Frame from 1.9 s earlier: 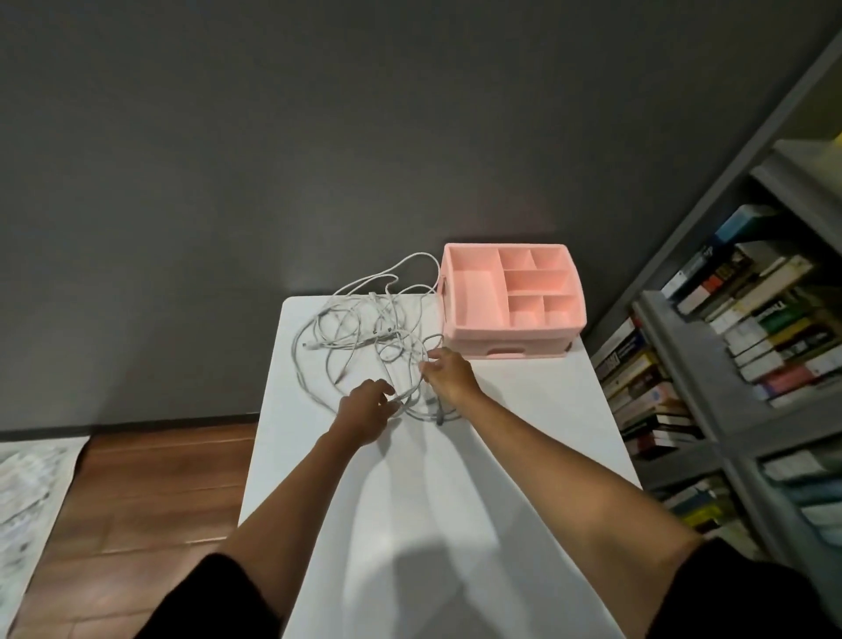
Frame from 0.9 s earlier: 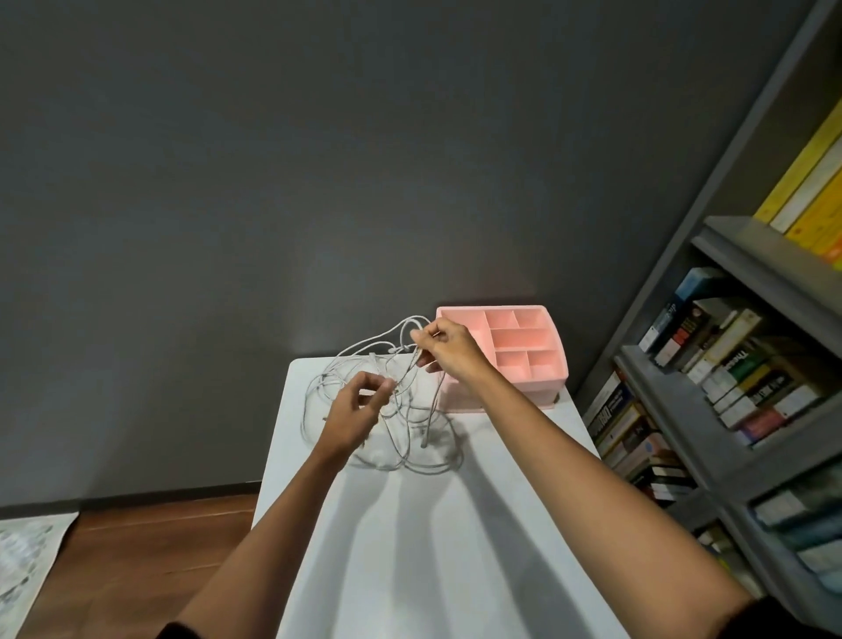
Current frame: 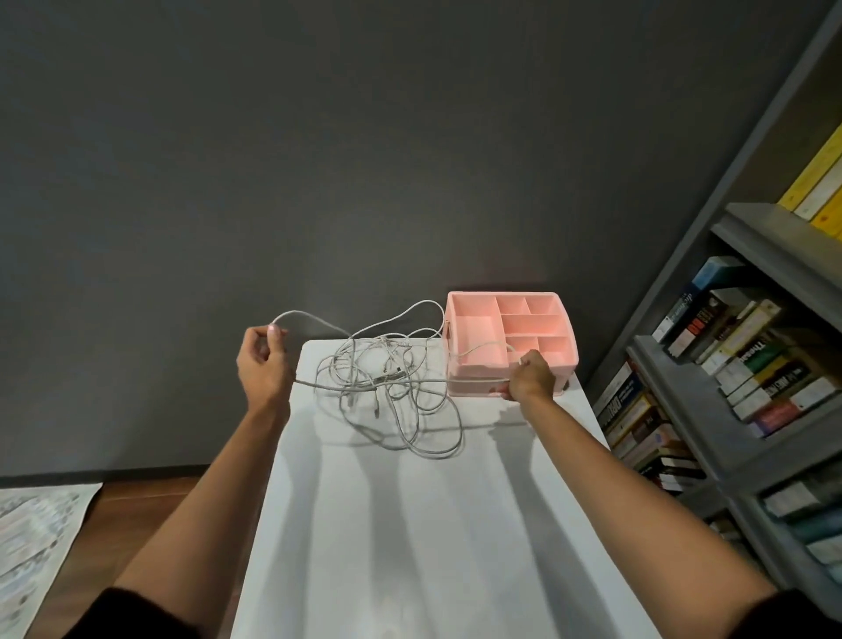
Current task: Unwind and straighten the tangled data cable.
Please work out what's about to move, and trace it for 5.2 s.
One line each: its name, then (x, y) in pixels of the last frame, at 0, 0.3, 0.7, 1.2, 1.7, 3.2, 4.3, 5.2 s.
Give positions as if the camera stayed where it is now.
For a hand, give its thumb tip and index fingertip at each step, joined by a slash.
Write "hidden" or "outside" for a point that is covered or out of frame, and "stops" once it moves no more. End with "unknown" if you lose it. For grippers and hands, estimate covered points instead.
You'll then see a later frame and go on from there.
grey data cable: (401, 382) (422, 380) (415, 428) (415, 426) (405, 352) (438, 263) (434, 297) (438, 263)
left hand: (271, 325)/(284, 337) (353, 367)/(335, 386) (394, 464)/(393, 466) (385, 400)/(389, 396) (382, 431)/(385, 426) (440, 368)/(419, 338) (429, 324)/(432, 350) (398, 320)/(435, 336)
right hand: (529, 362)/(515, 367) (514, 319)/(505, 319) (459, 322)/(459, 329) (389, 405)/(395, 379) (437, 278)/(423, 271) (469, 189)/(457, 178) (447, 269)/(449, 289) (500, 249)/(508, 275)

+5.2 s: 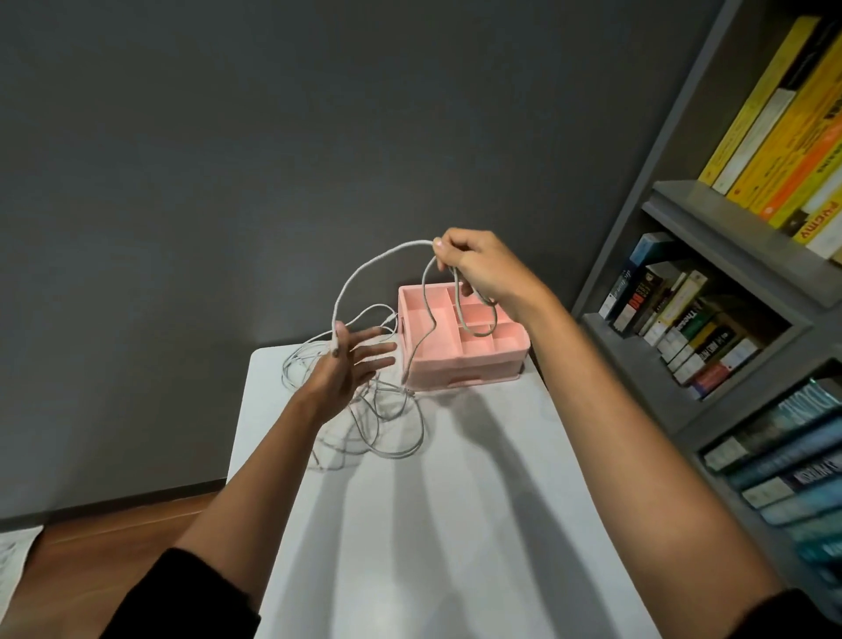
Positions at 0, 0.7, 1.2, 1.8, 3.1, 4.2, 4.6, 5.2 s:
grey data cable: (375, 260) (449, 469) (480, 560) (480, 576) (388, 555) (408, 565) (399, 572) (401, 553)
left hand: (342, 322)/(383, 334) (346, 483)/(359, 470) (366, 507)/(372, 505) (298, 466)/(308, 483) (220, 521)/(235, 537) (198, 552)/(211, 556) (336, 502)/(340, 521) (332, 542)/(323, 559)
right hand: (435, 241)/(444, 268) (503, 502)/(505, 512) (389, 482)/(389, 501) (373, 518)/(378, 548) (436, 557)/(433, 576) (480, 562)/(475, 576) (437, 555)/(433, 567) (456, 542)/(464, 564)

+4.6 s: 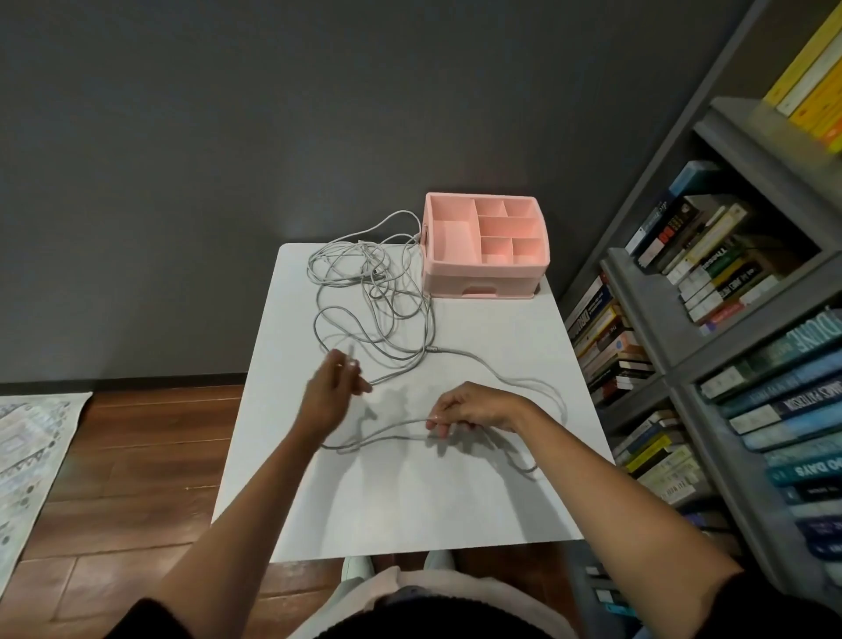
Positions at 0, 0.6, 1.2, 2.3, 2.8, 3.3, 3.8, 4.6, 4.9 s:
grey data cable: (401, 424) (405, 410) (412, 406) (413, 405) (437, 385) (438, 377) (443, 372) (518, 369) (468, 365)
left hand: (352, 361)/(354, 375) (346, 392)/(336, 405) (304, 394)/(302, 398) (411, 361)/(413, 368) (399, 378)/(392, 393) (372, 376)/(364, 392) (361, 370)/(354, 387) (453, 372)/(455, 382) (441, 346)/(443, 365)
right hand: (435, 418)/(431, 427) (454, 410)/(458, 427) (513, 402)/(516, 419) (451, 385)/(458, 398) (473, 383)/(475, 397) (505, 372)/(507, 387) (532, 363)/(532, 379) (577, 383)/(567, 374) (490, 361)/(491, 378)

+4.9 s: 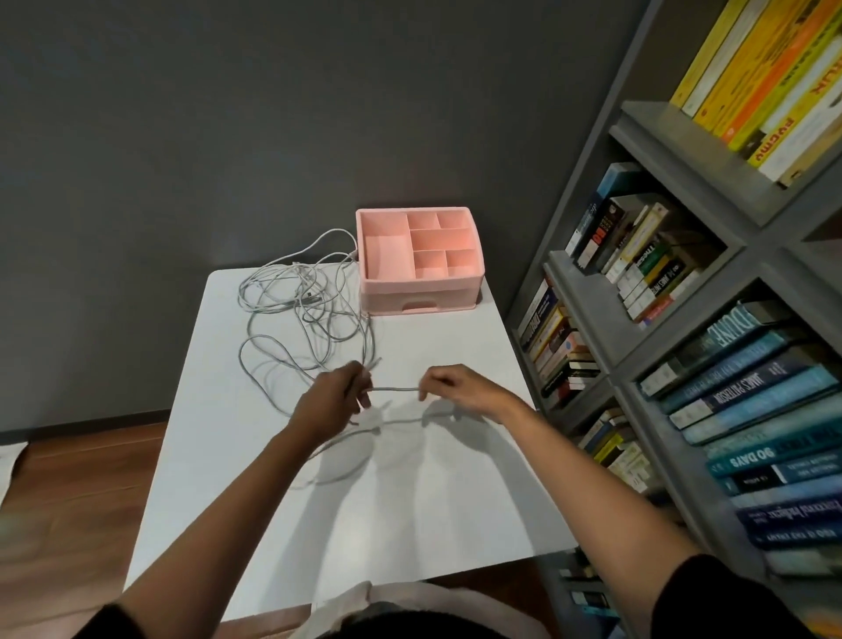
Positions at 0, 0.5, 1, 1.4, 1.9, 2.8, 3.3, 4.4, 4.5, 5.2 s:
grey data cable: (395, 390) (357, 454) (330, 460) (317, 456) (315, 455) (340, 444) (338, 434) (330, 414) (330, 419) (329, 424)
grey data cable: (335, 358) (335, 358) (335, 358) (335, 358) (316, 374) (303, 279) (289, 296) (310, 347) (310, 357) (229, 389)
left hand: (364, 373)/(365, 393) (182, 425)/(180, 434) (200, 383)/(205, 403) (202, 368)/(213, 389) (210, 378)/(220, 398) (254, 308)/(270, 311) (232, 307)/(242, 305) (238, 297)/(262, 287) (240, 303)/(266, 292) (117, 341)/(131, 347)
right hand: (419, 384)/(420, 401) (506, 434)/(503, 434) (353, 368)/(361, 384) (335, 369)/(328, 377) (312, 397)/(305, 396) (312, 234)/(299, 253) (358, 358)/(351, 355) (261, 297)/(261, 309) (253, 309)/(254, 322) (253, 384)/(274, 403)

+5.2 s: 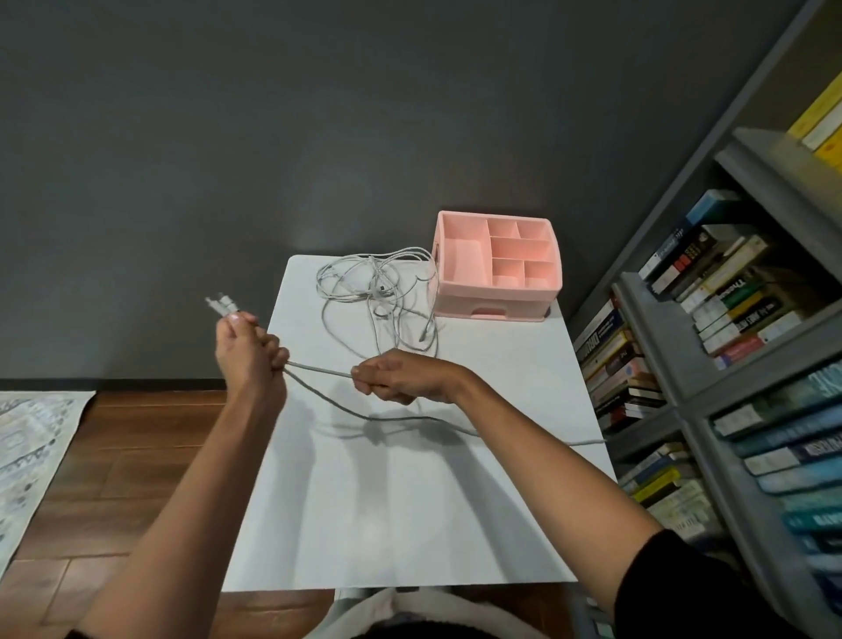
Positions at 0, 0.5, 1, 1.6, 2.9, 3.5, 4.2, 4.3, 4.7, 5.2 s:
grey data cable: (414, 418) (400, 444) (394, 446) (408, 440) (435, 449) (450, 445) (455, 447) (457, 447) (467, 451) (502, 457)
grey data cable: (329, 372) (373, 411) (388, 429) (402, 392) (438, 404) (454, 384) (469, 373) (470, 372) (490, 387) (523, 407)
left hand: (237, 314)/(252, 321) (225, 358)/(242, 362) (234, 351)/(254, 360) (385, 388)/(367, 409) (369, 392)/(362, 392) (439, 380)/(421, 399) (388, 370)/(367, 389) (384, 372)/(367, 391) (393, 392)/(384, 410) (474, 396)/(462, 413)
right hand: (353, 370)/(372, 391) (438, 420)/(457, 434) (460, 434)/(476, 450) (414, 388)/(428, 405) (501, 400)/(517, 415) (467, 379)/(481, 395) (548, 367)/(554, 385) (558, 369)/(560, 388) (604, 381)/(600, 396) (569, 374)/(553, 379)

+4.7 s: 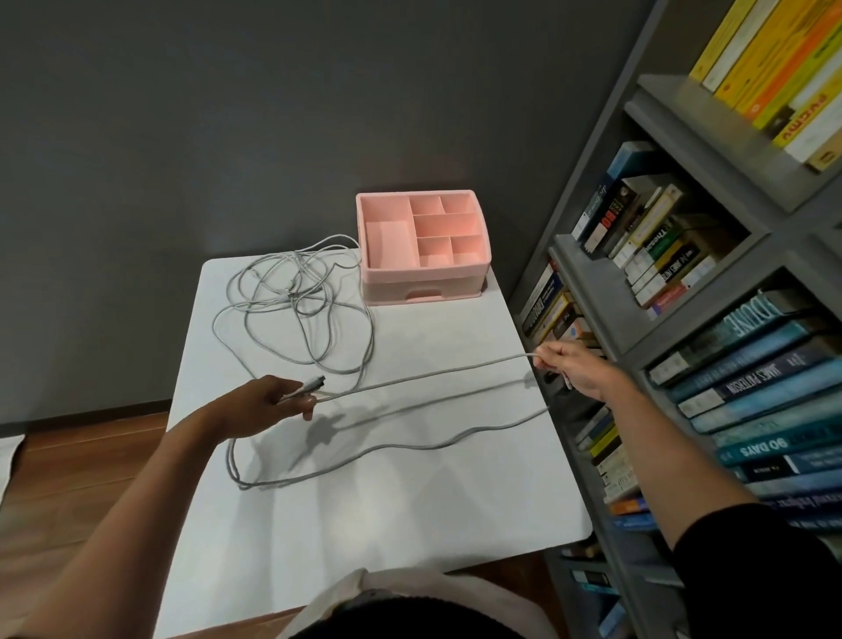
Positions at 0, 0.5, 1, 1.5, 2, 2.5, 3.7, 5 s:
grey data cable: (401, 447) (437, 447) (395, 438) (358, 450) (325, 451) (287, 456) (279, 453) (314, 448)
grey data cable: (421, 375) (455, 391) (400, 406) (357, 438) (331, 445) (287, 450) (277, 438) (313, 439)
grey data cable: (283, 356) (283, 356) (283, 356) (283, 356) (283, 356) (283, 356) (283, 356) (223, 357)
left hand: (315, 398)/(307, 419) (403, 388)/(391, 408) (286, 371)/(278, 410) (186, 400)/(170, 419) (202, 389)/(190, 428) (198, 370)/(198, 402) (196, 367)/(202, 396) (193, 341)/(214, 356)
right hand: (537, 351)/(533, 367) (504, 349)/(490, 355) (478, 404)/(476, 410) (518, 419)/(502, 422) (445, 387)/(433, 390) (289, 315)/(279, 314) (288, 297)/(280, 296) (264, 258)/(251, 280)

